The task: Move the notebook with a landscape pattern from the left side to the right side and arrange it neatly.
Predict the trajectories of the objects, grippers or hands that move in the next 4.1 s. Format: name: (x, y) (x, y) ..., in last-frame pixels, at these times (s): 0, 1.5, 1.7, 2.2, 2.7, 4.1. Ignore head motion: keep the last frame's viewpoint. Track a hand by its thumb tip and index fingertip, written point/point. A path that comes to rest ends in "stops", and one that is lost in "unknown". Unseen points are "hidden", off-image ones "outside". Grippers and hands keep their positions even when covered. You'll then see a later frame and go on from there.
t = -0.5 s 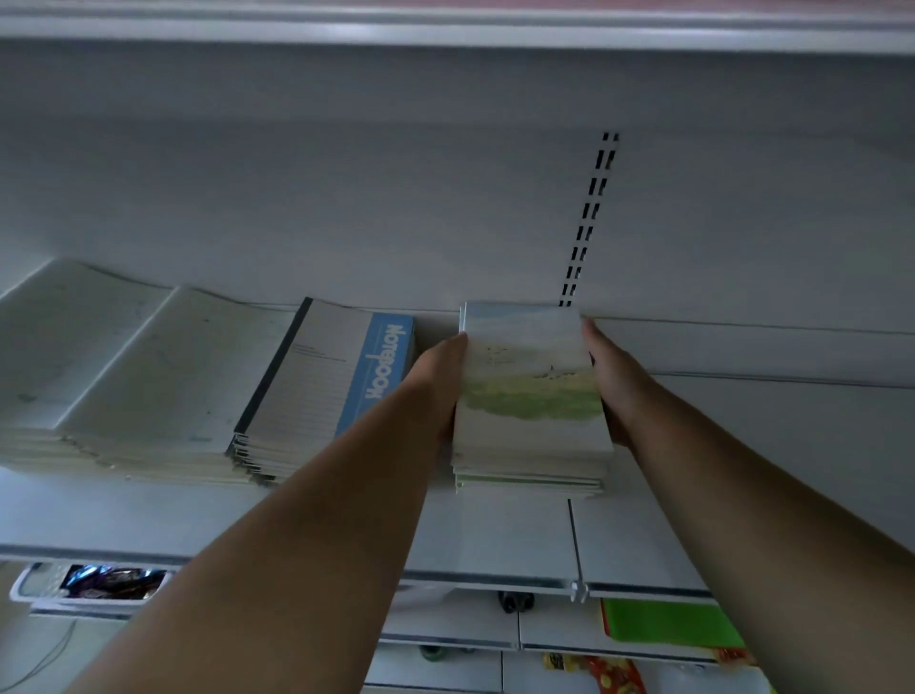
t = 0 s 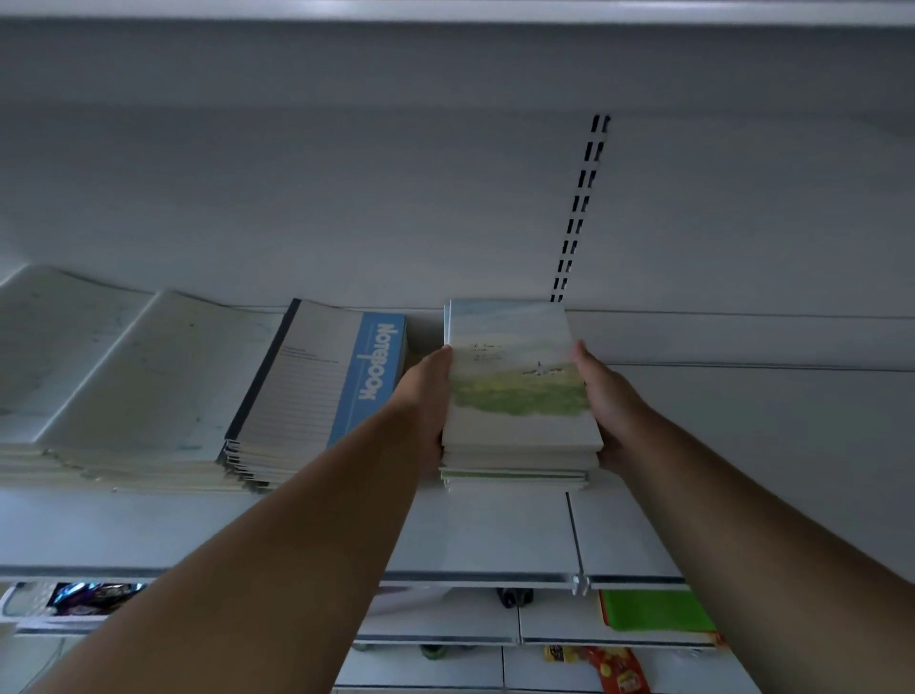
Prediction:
stack of landscape-cover notebooks: (516, 378) (487, 388) (489, 393) (487, 390) stops
left hand: (452, 354)/(480, 375) (432, 389)/(421, 380) (440, 417)/(426, 404) (436, 476)/(428, 471) (428, 465)/(421, 432) (424, 475)/(417, 476)
right hand: (573, 336)/(543, 374) (553, 355)/(525, 368) (523, 424)/(530, 385) (519, 486)/(529, 423) (518, 474)/(531, 426) (527, 480)/(539, 458)

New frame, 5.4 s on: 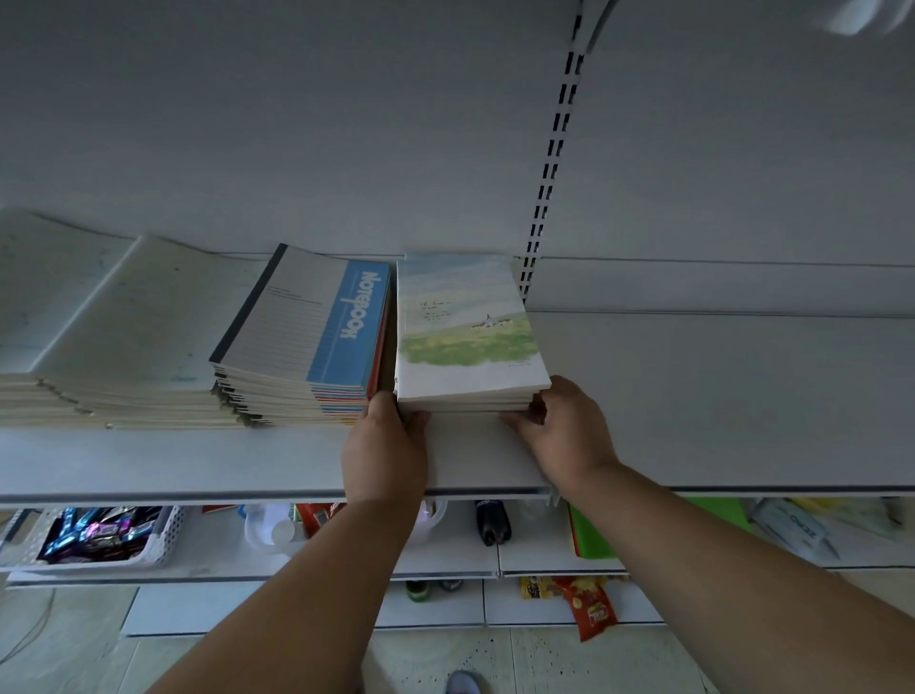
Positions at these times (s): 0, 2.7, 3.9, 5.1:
stack of landscape-cover notebooks: (466, 331) (467, 315) (461, 317) (442, 312)
left hand: (414, 408)/(399, 410) (426, 292)/(433, 301) (328, 241)/(331, 227) (376, 307)/(391, 270)
right hand: (504, 412)/(527, 404) (508, 279)/(484, 313) (478, 274)/(490, 315) (480, 293)/(509, 295)

